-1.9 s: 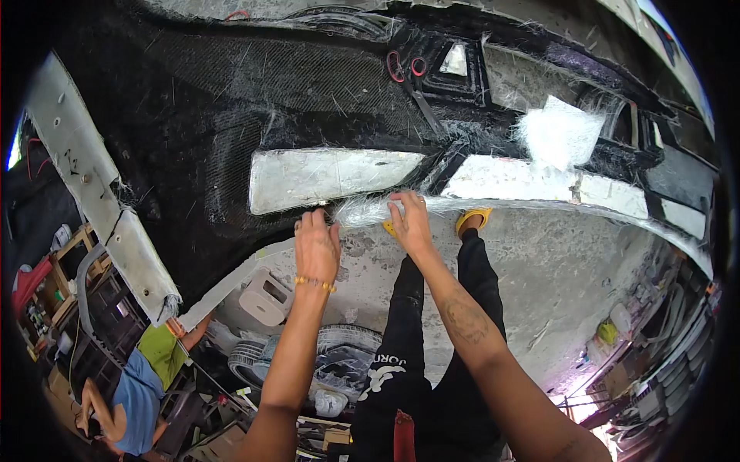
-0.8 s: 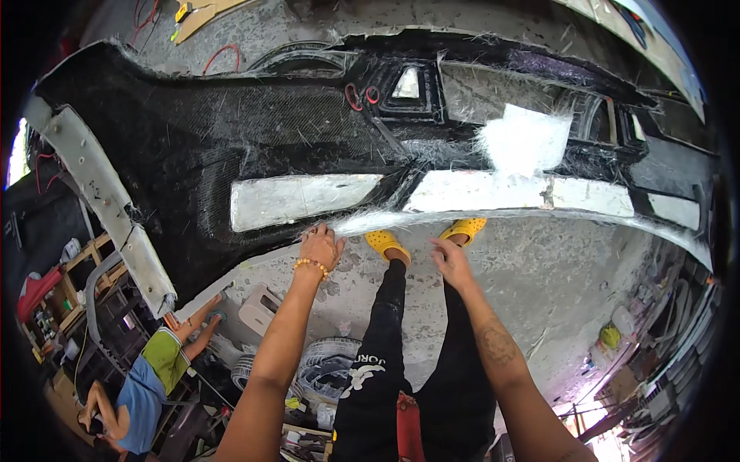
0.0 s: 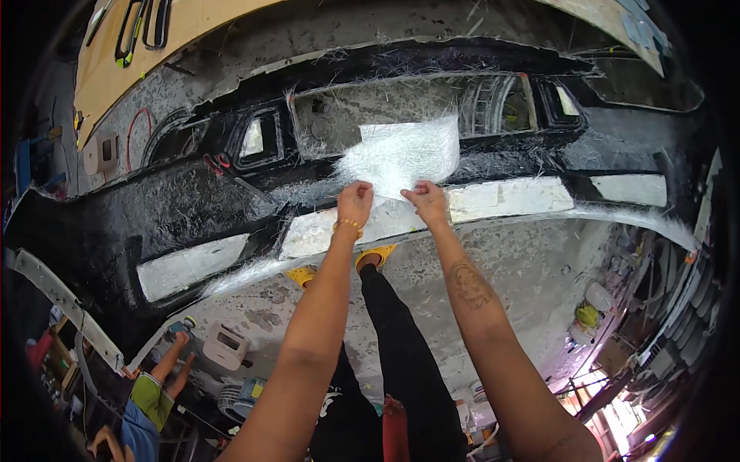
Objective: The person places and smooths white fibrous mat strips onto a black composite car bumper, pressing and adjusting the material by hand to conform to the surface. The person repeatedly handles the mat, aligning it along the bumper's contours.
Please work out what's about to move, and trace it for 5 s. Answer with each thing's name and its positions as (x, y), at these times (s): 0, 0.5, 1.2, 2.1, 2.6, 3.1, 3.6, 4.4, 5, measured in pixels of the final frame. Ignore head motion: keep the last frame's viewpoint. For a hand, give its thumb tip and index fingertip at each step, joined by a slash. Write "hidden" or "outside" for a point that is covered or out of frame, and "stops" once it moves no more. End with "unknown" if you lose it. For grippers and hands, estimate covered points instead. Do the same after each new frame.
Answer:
white fiberglass tuft: hidden (376, 217) (295, 256) (268, 257) (265, 251) (275, 260) (251, 250) (330, 237) (335, 241)
left hand: (373, 190)/(369, 184) (378, 201)/(368, 205) (289, 261)/(291, 258) (260, 266)/(260, 254) (228, 257)/(231, 255) (269, 257)/(269, 245) (240, 244)/(242, 244) (315, 223)/(315, 220) (314, 222)/(313, 217)
right hand: (403, 190)/(414, 187) (387, 190)/(396, 195) (301, 216)/(318, 241) (273, 223)/(282, 240) (307, 231)/(313, 227) (282, 250)/(279, 243) (311, 245)/(313, 241) (333, 238)/(341, 223) (333, 235)/(345, 225)

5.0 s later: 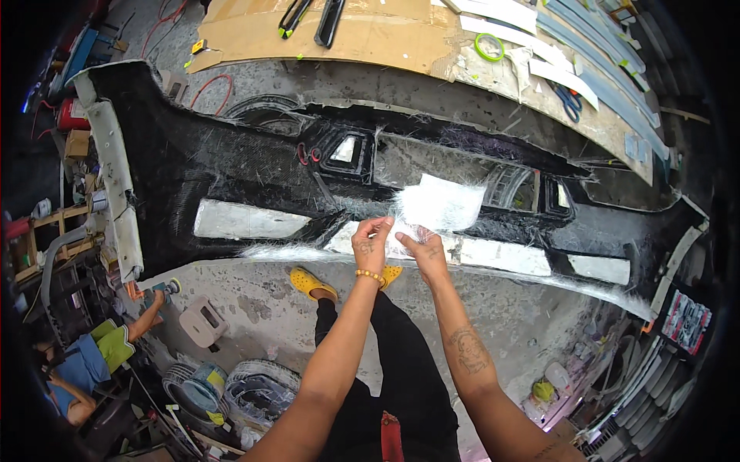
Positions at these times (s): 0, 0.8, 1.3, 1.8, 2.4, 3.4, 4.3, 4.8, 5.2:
white fiberglass tuft: (397, 238) (339, 253) (323, 288) (300, 313) (239, 356) (346, 304) (361, 319) (352, 323) (352, 324)
left hand: (389, 220)/(386, 218) (315, 245)/(314, 244) (298, 283)/(296, 271) (284, 297)/(288, 289) (220, 353)/(226, 343) (320, 322)/(313, 298) (351, 322)/(338, 297) (338, 329)/(331, 308) (329, 318)/(325, 302)
right hand: (401, 232)/(403, 231) (356, 242)/(350, 243) (321, 288)/(329, 279) (300, 308)/(303, 295) (230, 342)/(237, 331) (390, 268)/(381, 261) (375, 313)/(375, 302) (364, 320)/(364, 303) (371, 325)/(367, 305)

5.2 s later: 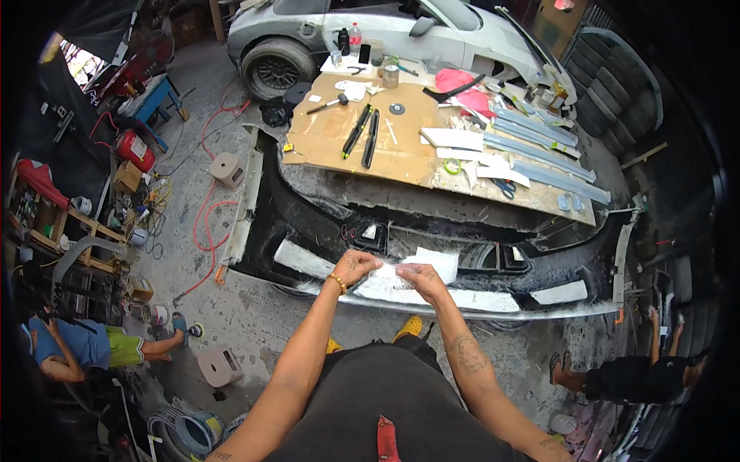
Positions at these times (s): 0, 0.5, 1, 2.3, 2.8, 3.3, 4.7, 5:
white fiberglass tuft: (388, 275) (388, 270) (389, 269) (390, 277) (392, 274) (379, 261) (360, 272) (339, 302)
left hand: (380, 265)/(376, 265) (376, 259)/(372, 260) (376, 260)/(375, 261) (386, 274)/(383, 272) (384, 270)/(378, 268) (362, 259)/(359, 258) (352, 265)/(349, 269) (332, 293)/(323, 300)
right hand: (398, 271)/(395, 268) (402, 266)/(398, 263) (402, 261)/(396, 259) (397, 267)/(395, 270) (404, 263)/(399, 261) (428, 252)/(425, 252) (370, 269)/(374, 264) (350, 299)/(351, 295)

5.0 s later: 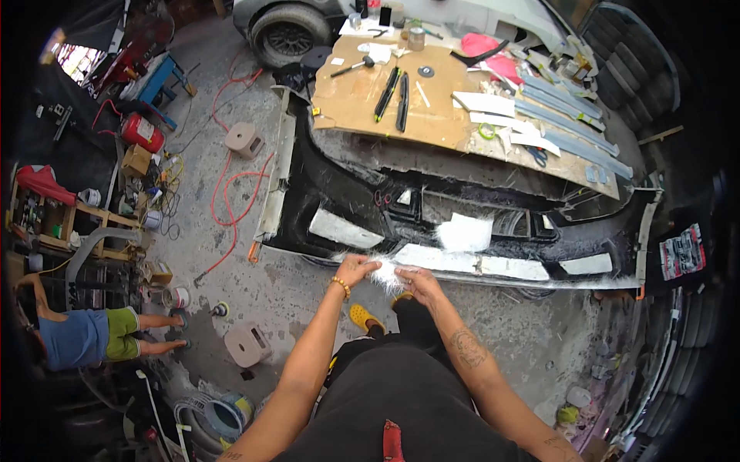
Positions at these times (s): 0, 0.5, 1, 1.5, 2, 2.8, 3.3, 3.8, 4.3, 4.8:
white fiberglass tuft: (386, 275) (348, 272) (337, 264) (334, 262) (336, 261) (336, 261) (342, 260) (331, 259) stops
left hand: (380, 265)/(370, 274) (342, 267)/(333, 272) (331, 262)/(325, 261) (323, 262)/(318, 264) (320, 265)/(314, 266) (323, 268)/(327, 264) (337, 277)/(334, 271) (333, 275)/(324, 267) (359, 265)/(356, 266) (453, 223)/(453, 215)
right hand: (398, 271)/(398, 267) (355, 274)/(356, 276) (341, 267)/(344, 270) (336, 270)/(343, 273) (345, 265)/(352, 264) (328, 279)/(331, 267) (346, 273)/(353, 263) (373, 297)/(381, 289) (426, 269)/(433, 264) (471, 231)/(472, 219)

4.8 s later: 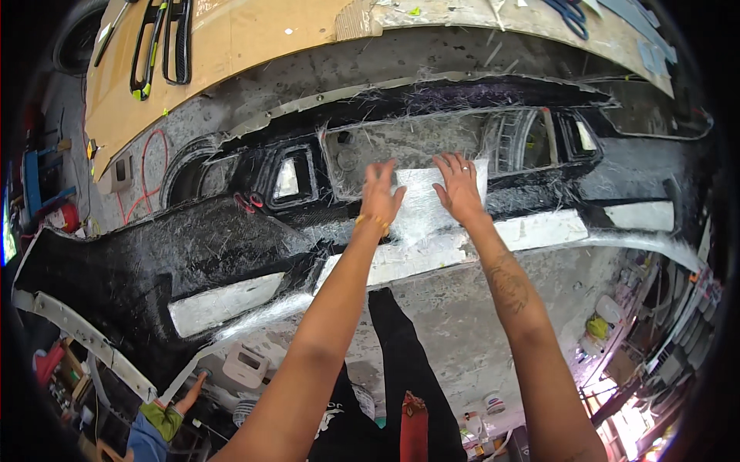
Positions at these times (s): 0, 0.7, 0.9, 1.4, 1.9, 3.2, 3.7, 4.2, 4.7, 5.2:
white fiberglass tuft: hidden hidden hidden (410, 239) (419, 254) (313, 299) (301, 415) (312, 460) outside outside
left hand: (399, 182)/(393, 165) (379, 221)/(374, 216) (406, 234)/(395, 230) (434, 262)/(429, 259) (410, 281)/(403, 276) (304, 309)/(302, 304) (297, 424)/(297, 408) outside/(308, 460) outside/(418, 454) outside
right hand: (440, 182)/(437, 158) (471, 190)/(469, 183) (472, 183)/(472, 179) (429, 222)/(457, 195) (402, 209)/(427, 220) (318, 314)/(338, 283) (309, 415)/(309, 398) (324, 460)/(323, 446) outside/(429, 455) outside/(485, 449)

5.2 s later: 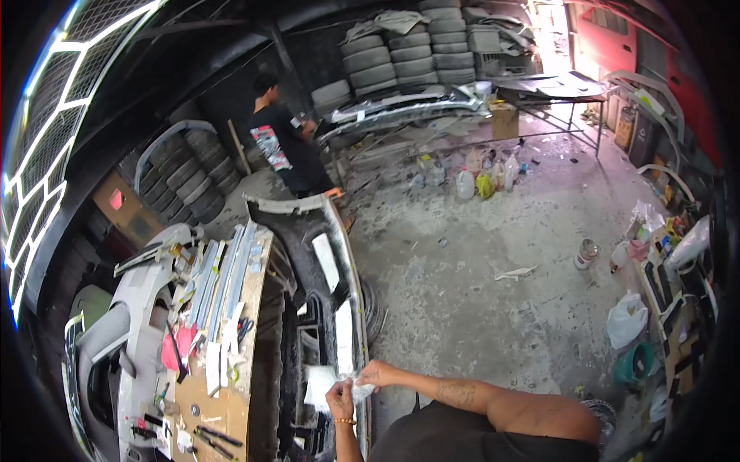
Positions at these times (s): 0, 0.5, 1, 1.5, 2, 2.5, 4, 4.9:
white fiberglass tuft: (360, 390) (364, 385) (375, 393) (355, 411) (306, 413) (261, 392) (250, 377) (242, 403)
left hand: (348, 380)/(351, 389) (351, 376)/(352, 384) (362, 388)/(364, 390) (340, 403)/(342, 407) (293, 406)/(297, 411) (258, 393)/(263, 397) (242, 384)/(242, 381) (235, 406)/(239, 406)
right hand: (355, 384)/(363, 386) (358, 376)/(365, 380) (373, 386)/(373, 386) (352, 407)/(355, 406) (302, 408)/(308, 408) (416, 385)/(421, 382) (239, 355)/(260, 360) (263, 362)/(267, 365)

